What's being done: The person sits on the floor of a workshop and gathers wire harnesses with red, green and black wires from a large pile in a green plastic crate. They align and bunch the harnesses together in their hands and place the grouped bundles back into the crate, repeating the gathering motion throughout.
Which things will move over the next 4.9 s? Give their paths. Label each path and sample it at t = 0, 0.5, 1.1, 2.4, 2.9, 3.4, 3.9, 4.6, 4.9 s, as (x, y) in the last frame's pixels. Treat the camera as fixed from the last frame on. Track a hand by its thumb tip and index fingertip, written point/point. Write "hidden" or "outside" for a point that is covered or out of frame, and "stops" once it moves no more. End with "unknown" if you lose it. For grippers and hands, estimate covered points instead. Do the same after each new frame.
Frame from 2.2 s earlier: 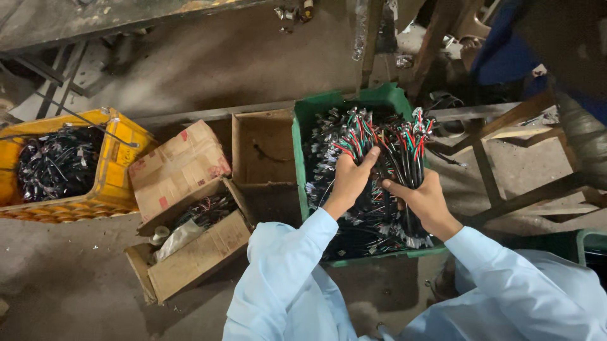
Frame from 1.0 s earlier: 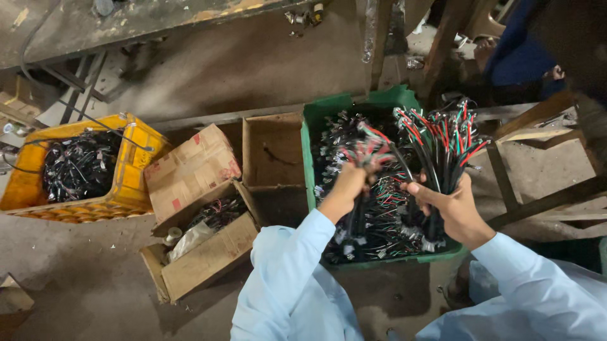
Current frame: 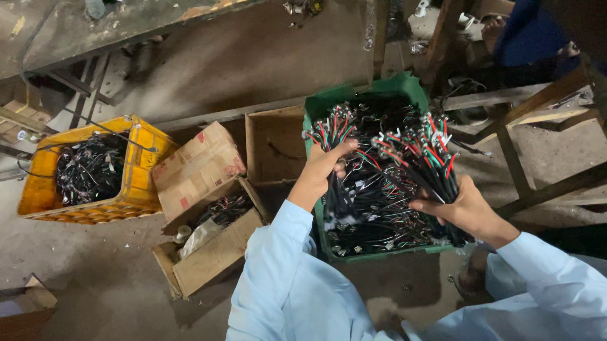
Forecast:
large bundle of wire harnesses: (434, 177) (423, 180) (433, 166) (423, 169) (432, 182) (437, 161) (406, 174) (415, 177) (412, 185)
small bundle of wire harnesses: (333, 159) (344, 159) (354, 159) (348, 150) (355, 161) (344, 153) (361, 162) (373, 174) (376, 175)
left hand: (354, 144)/(351, 146) (367, 147)/(361, 147) (359, 139)/(364, 138) (377, 144)/(371, 122) (378, 157)/(378, 144) (360, 153)/(362, 141) (377, 156)/(380, 151) (386, 162)/(388, 166) (392, 169)/(391, 164)
right hand: (415, 208)/(426, 207) (403, 198)/(413, 196) (403, 176)/(413, 179) (394, 191)/(403, 184) (405, 203)/(415, 193) (411, 173)/(417, 160) (381, 190)/(384, 176) (396, 182)/(392, 173) (395, 184)/(394, 182)

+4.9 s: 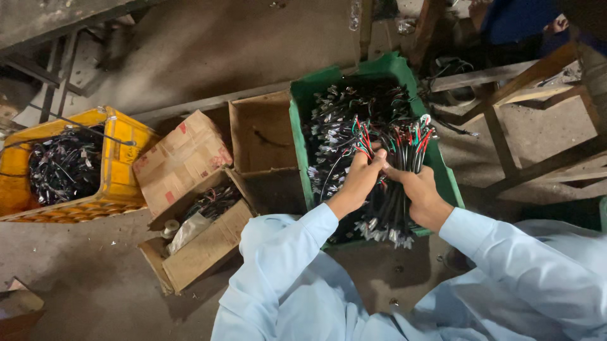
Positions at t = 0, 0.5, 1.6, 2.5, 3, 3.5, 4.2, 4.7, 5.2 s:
large bundle of wire harnesses: (402, 169) (395, 181) (431, 147) (418, 153) (416, 153) (430, 138) (412, 149) (412, 148) (419, 142)
small bundle of wire harnesses: (366, 159) (349, 154) (356, 152) (354, 149) (372, 137) (345, 138) (360, 152) (364, 148) (363, 147)
left hand: (382, 153)/(381, 147) (357, 143)/(355, 142) (362, 126)/(362, 140) (353, 120)/(364, 130) (382, 133)/(390, 140) (353, 139)/(363, 127) (368, 138)/(370, 136) (382, 145)/(378, 140) (371, 140)/(370, 143)
right hand: (385, 167)/(385, 165) (383, 163)/(379, 168) (410, 151)/(412, 146) (391, 156)/(395, 158) (397, 152)/(395, 148) (411, 128)/(410, 130) (381, 163)/(381, 144) (379, 163)/(383, 148) (388, 147)/(396, 142)

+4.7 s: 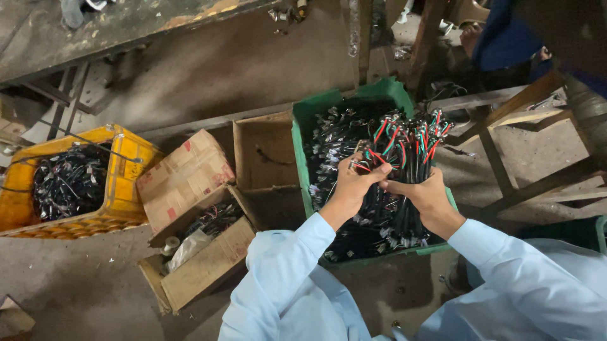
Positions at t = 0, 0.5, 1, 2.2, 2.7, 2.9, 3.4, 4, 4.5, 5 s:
large bundle of wire harnesses: (415, 170) (421, 165) (437, 154) (415, 162) (403, 173) (405, 173) (399, 174) (397, 178) (397, 181) (411, 182)
small bundle of wire harnesses: (370, 170) (368, 169) (359, 163) (363, 162) (363, 164) (364, 163) (369, 171) hidden hidden hidden
left hand: (387, 168)/(384, 163) (376, 163)/(375, 165) (363, 160)/(369, 169) (372, 158)/(373, 162) (368, 153)/(370, 159) (373, 153)/(376, 157) (376, 161)/(382, 163) (378, 161)/(373, 161) (375, 165)/(376, 168) (397, 186)/(392, 169)
right hand: (385, 184)/(388, 171) (392, 170)/(400, 165) (415, 146)/(420, 147) (394, 167)/(397, 159) (386, 181)/(385, 170) (386, 176)/(384, 166) (381, 173)/(386, 166) (386, 173)/(388, 162) (384, 176)/(386, 169) (397, 168)/(401, 170)

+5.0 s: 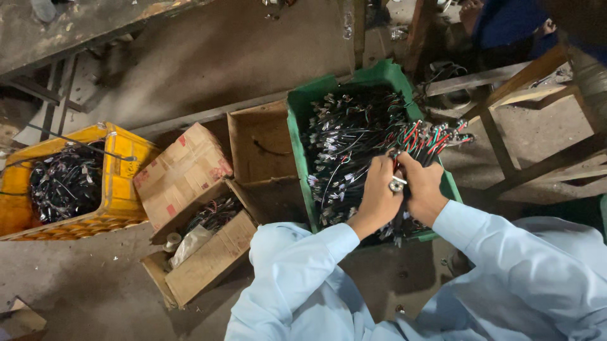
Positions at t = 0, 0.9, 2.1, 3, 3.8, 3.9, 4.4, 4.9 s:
large bundle of wire harnesses: (414, 169) (381, 173) outside outside hidden hidden hidden hidden
left hand: (399, 173)/(394, 156) (347, 133)/(370, 138) (290, 147)/(311, 153) (323, 159)/(326, 160) (340, 146)/(347, 146) (332, 148)/(339, 147) (324, 136)/(327, 138) (326, 139)/(327, 140)
right hand: (399, 155)/(403, 157) (366, 183)/(367, 164) outside outside (520, 193)/(529, 184) (445, 183)/(454, 163) (397, 209)/(397, 192) (372, 233)/(363, 226)

